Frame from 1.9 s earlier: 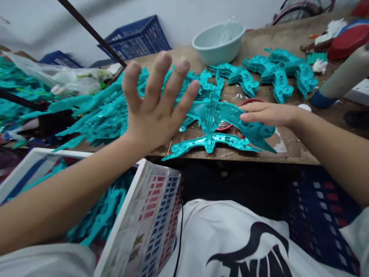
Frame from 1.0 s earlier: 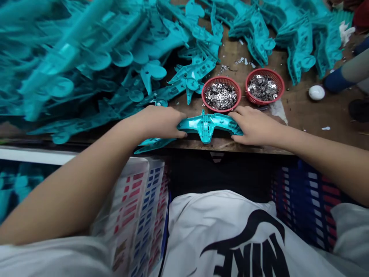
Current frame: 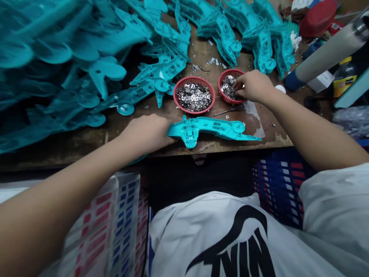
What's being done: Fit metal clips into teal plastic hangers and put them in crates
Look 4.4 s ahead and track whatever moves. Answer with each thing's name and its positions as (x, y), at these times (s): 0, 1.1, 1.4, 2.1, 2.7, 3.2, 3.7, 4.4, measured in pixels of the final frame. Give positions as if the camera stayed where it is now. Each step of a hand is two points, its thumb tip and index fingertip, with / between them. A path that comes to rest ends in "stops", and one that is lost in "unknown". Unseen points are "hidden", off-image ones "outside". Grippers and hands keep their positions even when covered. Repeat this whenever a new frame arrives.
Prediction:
right hand: (234, 95)/(232, 92) (236, 90)/(231, 87) (235, 90)/(232, 87) (234, 93)/(229, 87) (235, 94)/(234, 95) (238, 95)/(235, 95) (237, 88)/(234, 85) (239, 83)/(232, 83)

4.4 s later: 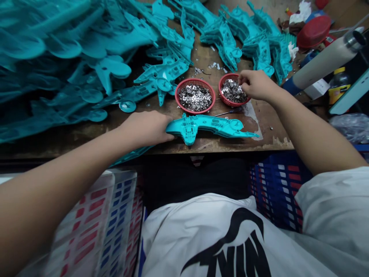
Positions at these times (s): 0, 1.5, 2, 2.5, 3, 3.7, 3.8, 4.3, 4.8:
left hand: (173, 138)/(170, 131) (171, 136)/(166, 129) (170, 135)/(167, 128) (172, 136)/(166, 131) (171, 140)/(169, 130) (166, 136)/(166, 127) (167, 136)/(166, 125) (191, 140)/(199, 113) (196, 138)/(207, 118)
right hand: (239, 87)/(233, 86) (220, 116)/(213, 122) (220, 119)/(217, 125) (217, 120)/(215, 121) (213, 104)/(208, 107) (200, 95)/(196, 97) (202, 94)/(197, 96) (211, 118)/(206, 124) (205, 120)/(204, 127)

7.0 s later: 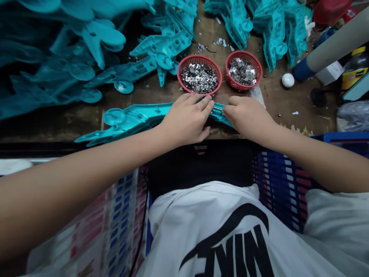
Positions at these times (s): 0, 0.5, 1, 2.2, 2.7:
thin metal tool: (221, 109) (222, 110) (242, 72) (233, 84) (222, 89)
left hand: (204, 126)/(215, 102) (202, 125)/(214, 101) (201, 121)/(211, 110) (199, 122)/(209, 112) (203, 120)/(208, 111)
right hand: (226, 113)/(224, 117) (223, 113)/(222, 117) (228, 83)/(226, 83) (219, 96)/(216, 91) (216, 94)/(218, 92)

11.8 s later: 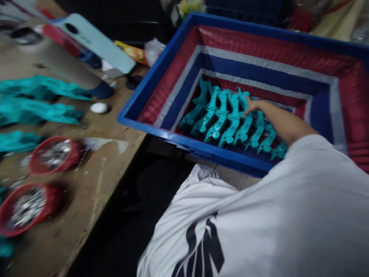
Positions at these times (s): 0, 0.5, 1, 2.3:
right hand: (232, 116)/(239, 102) (90, 121)/(108, 108) outside (20, 155)/outside

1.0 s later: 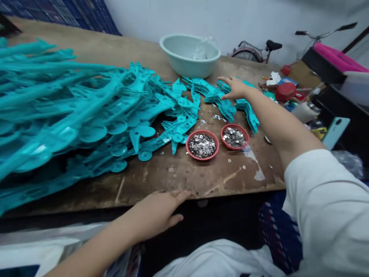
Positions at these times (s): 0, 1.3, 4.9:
stack of teal plastic hangers: (215, 95) (216, 97) outside
left hand: (175, 216)/(192, 193) (173, 228)/(197, 200) unknown
right hand: (217, 101)/(217, 77) (209, 104)/(205, 95) outside

